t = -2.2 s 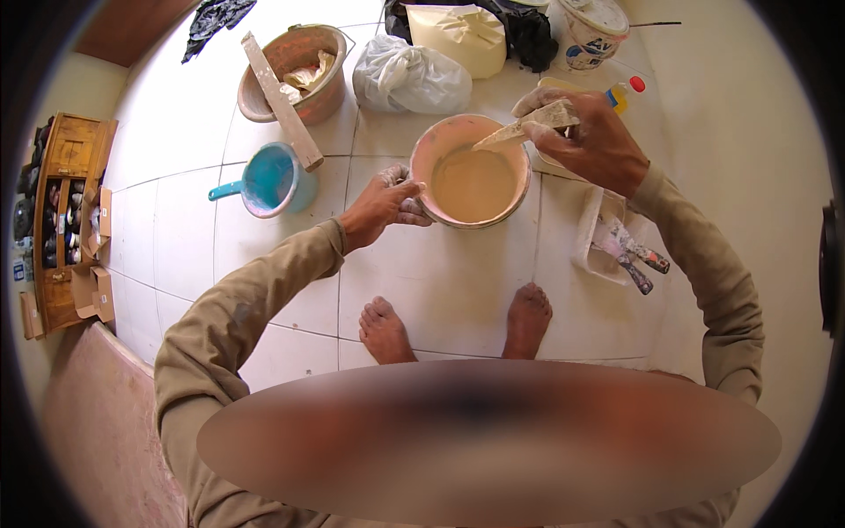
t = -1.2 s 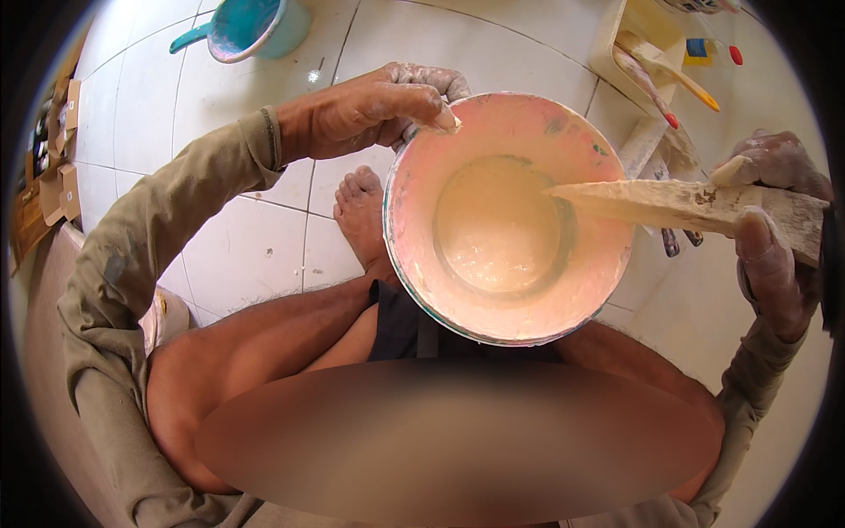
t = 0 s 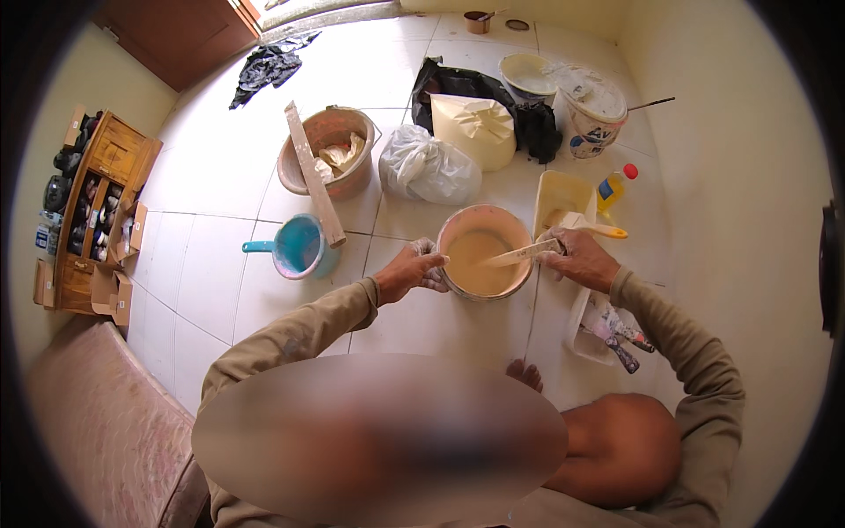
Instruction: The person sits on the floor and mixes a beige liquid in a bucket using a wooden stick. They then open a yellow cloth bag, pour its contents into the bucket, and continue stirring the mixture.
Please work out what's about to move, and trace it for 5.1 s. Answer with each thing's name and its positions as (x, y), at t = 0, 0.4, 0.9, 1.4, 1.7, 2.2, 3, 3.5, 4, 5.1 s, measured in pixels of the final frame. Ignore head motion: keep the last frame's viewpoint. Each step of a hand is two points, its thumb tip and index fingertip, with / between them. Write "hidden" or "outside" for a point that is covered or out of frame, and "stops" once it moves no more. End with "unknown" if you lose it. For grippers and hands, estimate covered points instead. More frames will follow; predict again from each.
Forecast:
wooden stirring stick: (520, 255) (545, 251) (522, 236) stops
left hand: (446, 257)/(445, 256) (458, 253)/(453, 260) (437, 255)/(438, 258) (440, 265)/(439, 264) (419, 278)/(420, 269) (414, 265)/(418, 253) (430, 177)/(436, 156) (440, 91)/(448, 86) (493, 102)/(493, 99) (489, 101)/(489, 97)
right hand: (542, 255)/(544, 250) (582, 257)/(589, 245) (564, 285)/(554, 292) (565, 184)/(569, 190) (514, 113)/(511, 103) (513, 112)/(510, 107) (517, 101)/(516, 101) (511, 96)/(504, 93) (500, 91)/(495, 89) (494, 91)/(497, 87)

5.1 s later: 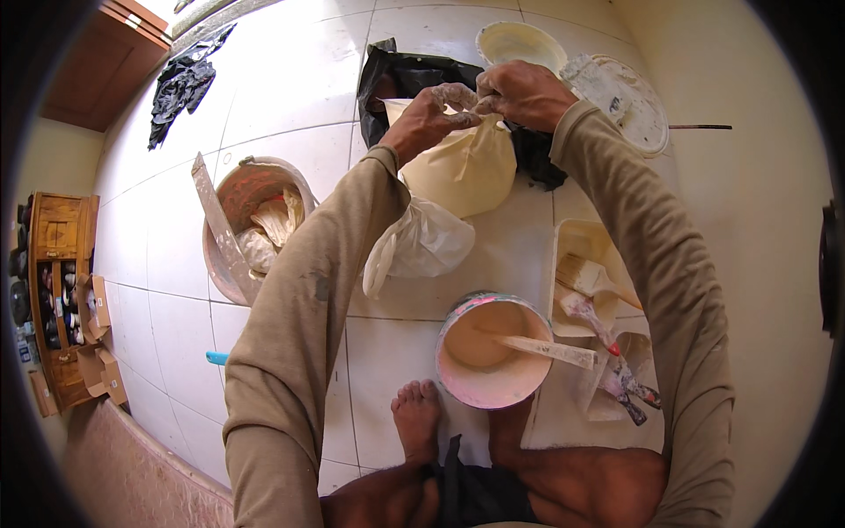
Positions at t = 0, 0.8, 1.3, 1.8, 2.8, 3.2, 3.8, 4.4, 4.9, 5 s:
left hand: (480, 122)/(478, 112) (470, 121)/(469, 112) (430, 125)/(433, 115) (389, 131)/(389, 123) (391, 120)/(395, 120) (390, 128)/(400, 125) (379, 151)/(385, 139) (396, 166)/(400, 155) (387, 176)/(394, 155) (400, 207)/(406, 182)
right hand: (488, 105)/(490, 96) (477, 119)/(485, 105) (486, 112)/(497, 110) (490, 116)/(494, 110) (448, 136)/(453, 132) (454, 136)/(460, 128) (477, 122)/(485, 112) (473, 120)/(495, 114) (641, 201)/(647, 182) (685, 268)/(689, 245)

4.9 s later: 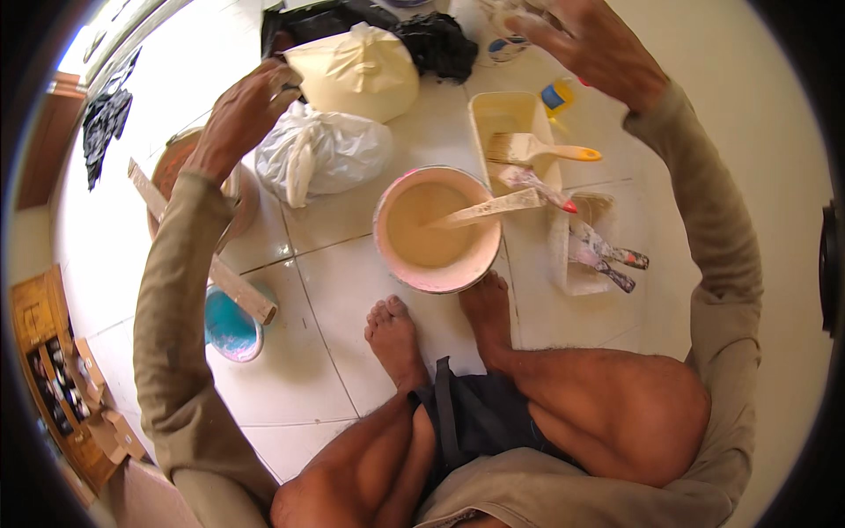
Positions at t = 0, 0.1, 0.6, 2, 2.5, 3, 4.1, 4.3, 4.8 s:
wooden stirring stick: (487, 209) (487, 209) (487, 209) (453, 84) (453, 88) (435, 93) (477, 235) (480, 230) (482, 237)
left hand: (288, 98)/(290, 80) (299, 112)/(301, 92) (380, 256)/(368, 224) (376, 252)/(369, 246) (377, 252)/(370, 246) (376, 251)/(370, 245) (400, 258)/(380, 249) stops
right hand: (510, 25)/(520, 18) (586, 72)/(589, 61) (509, 229)/(509, 210) (524, 87)/(518, 92) (514, 102)/(505, 104) (508, 102)/(500, 108) (496, 245)/(486, 223) stops

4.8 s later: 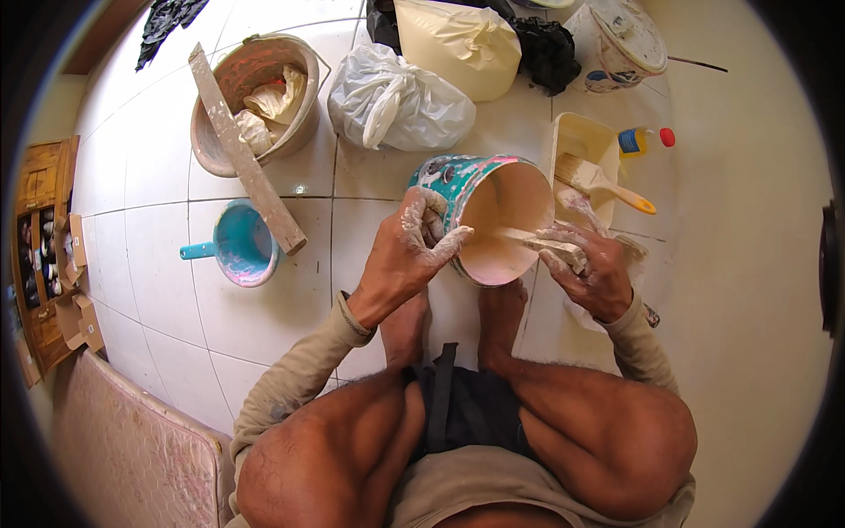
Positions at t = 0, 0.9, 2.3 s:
wooden stirring stick: (539, 242) (541, 234) (586, 210)
left hand: (461, 233)/(443, 215) (465, 233)/(445, 214) (447, 222)/(429, 208)
right hand: (550, 256)/(550, 230) (551, 248)/(555, 223) (657, 222)/(645, 198)

